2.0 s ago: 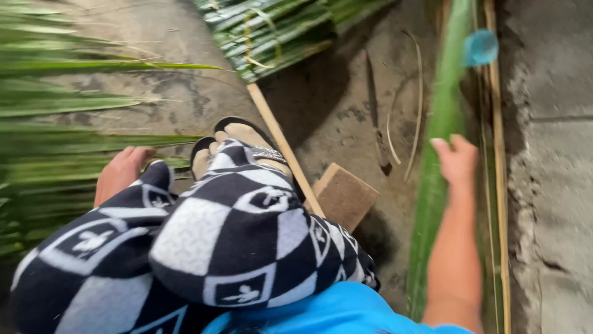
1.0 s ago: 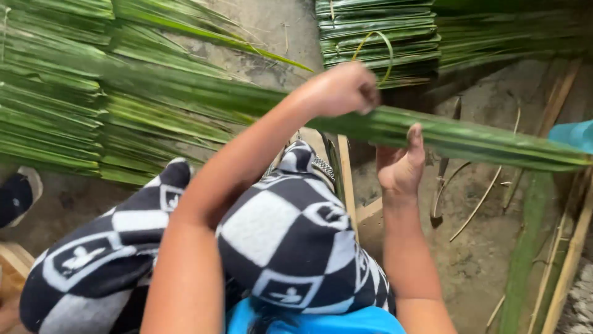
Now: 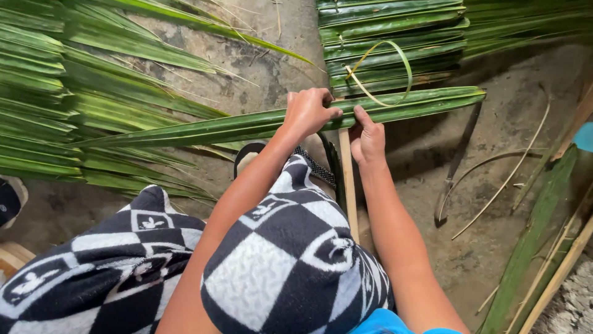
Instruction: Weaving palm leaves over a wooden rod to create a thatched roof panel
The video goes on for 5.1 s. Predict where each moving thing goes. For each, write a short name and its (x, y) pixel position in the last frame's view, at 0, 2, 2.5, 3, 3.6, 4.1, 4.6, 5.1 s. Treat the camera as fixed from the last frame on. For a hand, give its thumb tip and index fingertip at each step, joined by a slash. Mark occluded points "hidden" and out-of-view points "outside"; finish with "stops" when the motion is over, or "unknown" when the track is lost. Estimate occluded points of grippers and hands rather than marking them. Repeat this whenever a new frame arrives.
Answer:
long green palm leaf: (296, 119) hidden hidden (521, 217) (482, 229) (482, 232) (470, 215) (470, 215)
dark green palm leaf: hidden hidden hidden hidden (211, 317) (198, 332) (228, 146) (202, 143)
pair of green palm leaves: hidden hidden hidden hidden hidden (220, 302) (252, 127) (251, 143)
left hand: (339, 113)/(330, 107) (116, 245)/(113, 245) (192, 301)/(185, 298) (194, 310)/(195, 300) (208, 301)/(207, 291) (197, 297)/(195, 288) (245, 90)/(240, 74) (234, 45)/(235, 38)

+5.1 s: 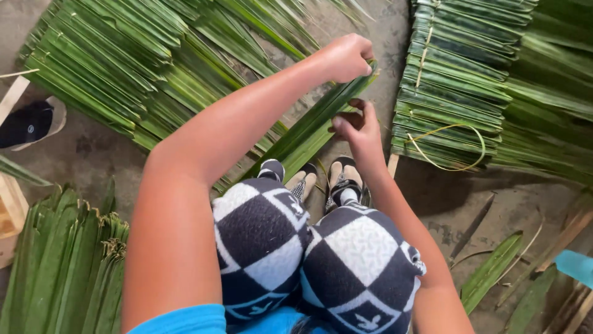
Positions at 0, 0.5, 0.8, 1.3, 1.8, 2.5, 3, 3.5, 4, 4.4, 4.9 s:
dark green palm leaf: (301, 130) (346, 156) (395, 187) (376, 165) (380, 161) (378, 161) (378, 158) (372, 156) (397, 165) (437, 171) (425, 184)
pair of green palm leaves: (298, 156) (296, 140) stops
left hand: (364, 72)/(365, 68) (424, 140)/(424, 124) (369, 184)/(362, 173) (375, 165)/(374, 159) (379, 161)/(379, 154) (374, 160)/(378, 154) (380, 158)/(378, 152) (384, 178)/(376, 158) (388, 165)/(381, 166) (386, 164)/(378, 168) (374, 172)/(371, 173)
right hand: (339, 124)/(349, 106) (349, 158)/(350, 162) (431, 194)/(432, 199) (426, 170)/(415, 174) (389, 163)/(388, 163) (386, 161)/(385, 164) (385, 160)/(384, 165) (390, 159)/(385, 166) (405, 161)/(390, 164) (486, 194)/(476, 185) (404, 171)/(398, 181)

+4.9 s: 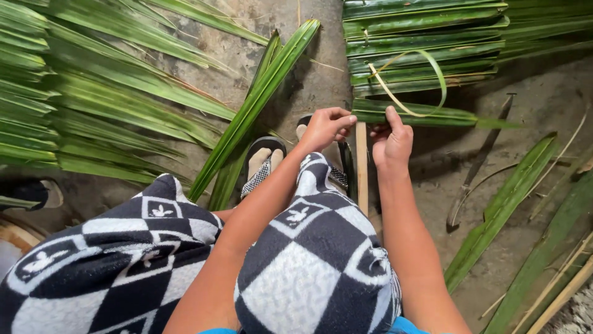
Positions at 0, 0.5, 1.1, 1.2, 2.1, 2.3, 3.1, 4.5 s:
dark green palm leaf: (422, 115) (414, 125) (409, 133) (411, 133) (413, 137) (411, 135) (408, 124) (425, 92)
left hand: (355, 120)/(353, 120) (348, 115)/(350, 116) (345, 113)/(347, 114) (349, 111)/(340, 106) (355, 108)/(346, 105) (345, 117)/(344, 124) (343, 106)/(345, 108) (369, 86)/(356, 88)
right hand: (392, 107)/(387, 122) (387, 113)/(382, 128) (385, 120)/(385, 125) (386, 120)/(387, 124) (388, 124)/(387, 125) (388, 121)/(386, 125) (386, 113)/(386, 117) (394, 96)/(395, 112)

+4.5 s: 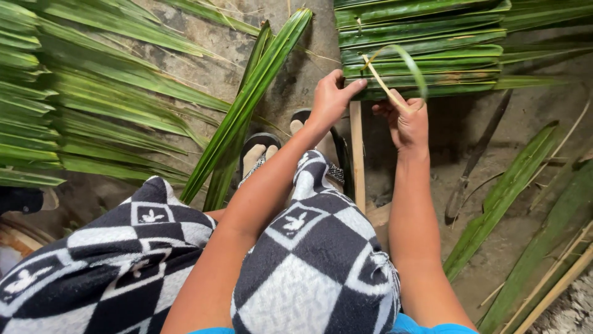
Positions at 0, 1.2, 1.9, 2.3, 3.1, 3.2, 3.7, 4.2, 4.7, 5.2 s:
dark green palm leaf: (426, 89) (439, 84) (434, 86) (434, 84) (419, 96) (418, 96) (420, 98) (424, 99) stops
left hand: (367, 83)/(353, 85) (369, 80)/(371, 79) (372, 77)/(370, 79) (378, 78)/(373, 80) (346, 87)/(351, 78) (349, 86)/(351, 79) (349, 104)/(347, 105) (365, 84)/(374, 81) (365, 86)/(370, 86) (362, 90)/(364, 92)
right hand: (393, 93)/(394, 109) (496, 73)/(510, 58) (384, 85)/(385, 83) (382, 79)/(380, 80) (368, 77)/(370, 88) (368, 77)/(369, 89) (372, 82)/(377, 92) (372, 78)/(377, 87) (375, 82)/(380, 92) (375, 85)/(379, 89)

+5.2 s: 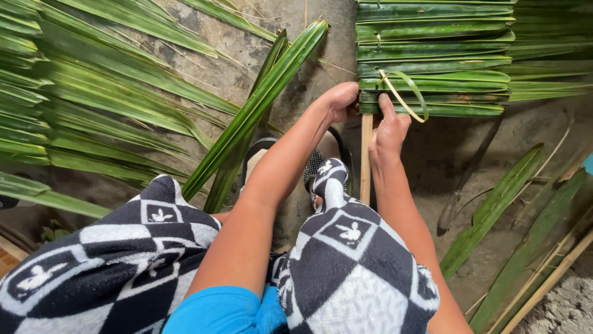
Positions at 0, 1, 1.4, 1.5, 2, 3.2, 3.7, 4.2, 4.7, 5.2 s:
dark green palm leaf: (431, 109) (446, 102) (443, 103) (443, 103) (439, 101) (446, 106) (459, 108) (453, 109) (436, 102) (439, 104)
palm thatch panel on wooden rod: (435, 56) (442, 48) (439, 47) (440, 48) (440, 40) (445, 45) (458, 47) (461, 42) (436, 39) (439, 43)
thin yellow-green stitching strip: (405, 96) (404, 80) (440, 81) (469, 84) (407, 73) (390, 46) (395, 27) (390, 43) stops
left hand: (367, 97)/(369, 99) (386, 94)/(380, 96) (426, 90)/(428, 90) (448, 90)/(457, 85) (398, 35)/(399, 31) (392, 94)/(387, 100) (412, 82)/(406, 100) (358, 118)/(373, 43) (389, 67)/(377, 65) (390, 72)/(370, 73)
right hand: (383, 93)/(386, 98) (384, 92)/(383, 98) (383, 96)/(383, 98) (386, 95)/(382, 96) (388, 92)/(381, 103) (383, 93)/(380, 101) (388, 92)/(387, 93) (478, 117)/(490, 125) (483, 75)/(497, 71) (484, 81)/(500, 77)

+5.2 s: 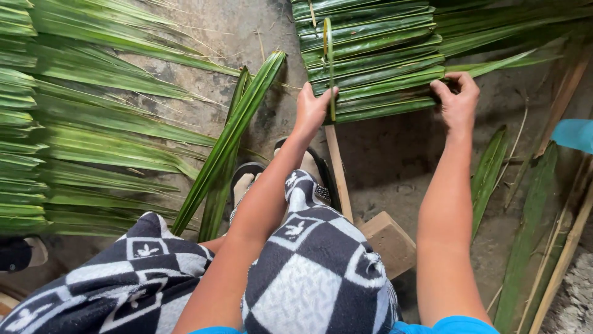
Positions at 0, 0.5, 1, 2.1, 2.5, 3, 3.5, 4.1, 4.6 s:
dark green palm leaf: (384, 109) (382, 110) (375, 116) (374, 122) (395, 116) (516, 91) (353, 73) (346, 69) (348, 66)
palm thatch panel on wooden rod: (371, 58) (367, 57) (366, 58) (363, 52) (371, 4) outside outside (329, 4) (331, 6)
thin yellow-green stitching strip: (329, 65) (329, 65) (311, 52) (311, 57) (371, 36) (532, 31) (304, 11) (273, 4) (272, 3)
left hand: (339, 88)/(324, 92) (333, 93)/(312, 85) (329, 107)/(337, 120) (335, 132)/(335, 134) (346, 71)/(330, 47) outside (296, 42)/(284, 16) (296, 69)/(305, 69) (284, 63)/(292, 81)
right hand: (430, 83)/(444, 77) (391, 109)/(383, 115) (342, 100)/(325, 102) (332, 129)/(324, 123) (342, 147)/(343, 150) (382, 137)/(381, 134) (304, 106)/(308, 114) (314, 65)/(300, 80) (308, 67)/(296, 88)

